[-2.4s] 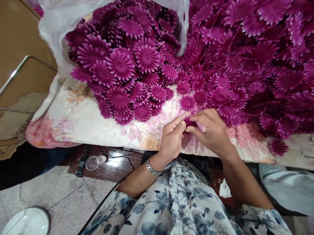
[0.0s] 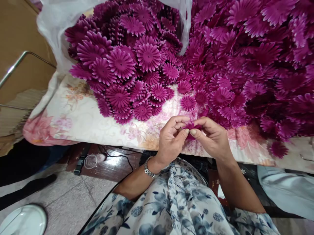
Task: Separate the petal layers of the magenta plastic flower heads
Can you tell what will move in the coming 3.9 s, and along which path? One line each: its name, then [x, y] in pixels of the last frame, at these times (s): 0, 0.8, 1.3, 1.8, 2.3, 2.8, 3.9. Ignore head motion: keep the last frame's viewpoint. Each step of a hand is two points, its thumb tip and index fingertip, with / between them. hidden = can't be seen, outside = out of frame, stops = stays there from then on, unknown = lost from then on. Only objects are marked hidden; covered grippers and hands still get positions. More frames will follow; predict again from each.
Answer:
magenta plastic flower head: [190, 129] [193, 129] [194, 134] [197, 136] [197, 131] [199, 133] [200, 139]
left hand: [190, 128]/[188, 120] [192, 129]/[190, 129] [197, 133]/[189, 138] [199, 135]/[191, 139] [194, 130]/[190, 136] [197, 133]/[189, 143] [204, 144]/[193, 146]
right hand: [189, 131]/[190, 127] [194, 131]/[197, 128] [199, 128]/[197, 134] [243, 103]/[239, 96] [193, 137]/[195, 129] [200, 132]/[201, 135] [204, 133]/[203, 134]

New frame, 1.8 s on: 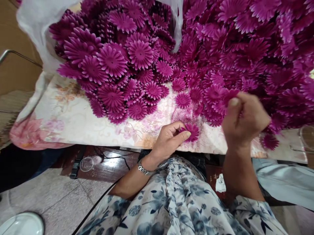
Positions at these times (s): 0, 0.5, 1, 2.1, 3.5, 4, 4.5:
left hand: [194, 131]/[186, 135] [189, 127]/[185, 132] [192, 129]/[185, 139] [199, 139]/[188, 142] [187, 128]/[190, 130] [184, 131]/[187, 134] [181, 125]/[184, 127]
right hand: [234, 98]/[231, 91] [187, 133]/[190, 126] [194, 128]/[195, 131] [198, 129]/[198, 130] [195, 129]/[191, 126] [195, 130]/[191, 129] [200, 131]/[198, 118]

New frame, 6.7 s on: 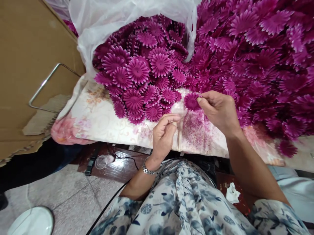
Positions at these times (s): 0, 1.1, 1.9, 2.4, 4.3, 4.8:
magenta plastic flower head: [193, 101] [194, 124] [199, 126] [198, 130] [213, 134] [205, 132]
left hand: [175, 123]/[180, 119] [190, 102]/[196, 120] [194, 108]/[208, 121] [192, 113]/[207, 126] [205, 119]/[223, 124] [200, 118]/[211, 120]
right hand: [197, 102]/[195, 106] [209, 141]/[207, 136] [309, 147]/[308, 142] [280, 150]/[277, 147] unknown

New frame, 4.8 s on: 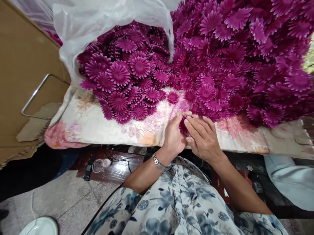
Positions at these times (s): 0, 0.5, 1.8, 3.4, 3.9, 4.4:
magenta plastic flower head: [184, 125] [178, 121] hidden hidden hidden [173, 113]
left hand: [180, 113]/[189, 114] [172, 106]/[179, 119] [159, 100]/[168, 89] unknown
right hand: [185, 140]/[182, 122] [180, 148]/[176, 130] [158, 98]/[153, 86] [164, 93]/[162, 77] [167, 92]/[165, 73] [169, 93]/[168, 72]

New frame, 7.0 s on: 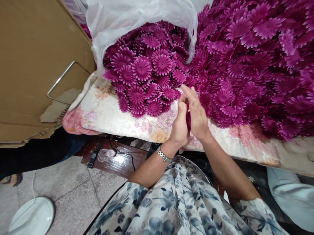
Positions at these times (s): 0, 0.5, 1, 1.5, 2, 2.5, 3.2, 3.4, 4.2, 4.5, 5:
magenta plastic flower head: [188, 119] [185, 121] [191, 122] [190, 126] [193, 130] [192, 132] [194, 133] [194, 133] [200, 137] stops
left hand: [180, 100]/[194, 97] [181, 106]/[192, 108] [183, 109]/[193, 110] [186, 119]/[197, 114] [198, 131]/[200, 119] [195, 130]/[197, 121] [195, 132]/[198, 125] [195, 132]/[197, 125] [200, 135]/[210, 133] [195, 131]/[202, 131] [194, 129]/[198, 128]
right hand: [191, 102]/[178, 88] [199, 100]/[188, 90] [192, 126]/[193, 117] [192, 129]/[191, 127] [198, 131]/[196, 128] [200, 131]/[197, 128] [206, 131]/[204, 130] [208, 130]/[210, 136] [205, 137]/[208, 139] [207, 133]/[207, 134] [212, 130]/[213, 135]

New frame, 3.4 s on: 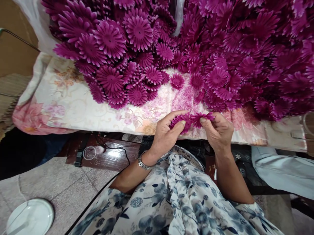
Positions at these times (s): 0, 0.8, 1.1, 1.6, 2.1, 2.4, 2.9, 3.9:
magenta plastic flower head: [185, 122] [193, 126] [192, 125] [192, 124] [192, 118] [192, 121] [183, 116] [181, 115]
magenta petal layer: hidden hidden hidden hidden hidden [206, 120] [214, 114] [212, 118]
left hand: [186, 121]/[188, 113] [192, 124]/[203, 121] [186, 120]/[195, 119] [186, 118]/[190, 117] [202, 122]/[199, 118] [194, 116]/[191, 121] [187, 110]/[183, 115] [185, 110]/[178, 112]
right hand: [201, 118]/[203, 124] [198, 127]/[201, 127] [200, 122]/[200, 123] [205, 118]/[207, 123] [198, 120]/[198, 121] [204, 119]/[206, 121] [213, 115]/[218, 116] [218, 117]/[216, 120]

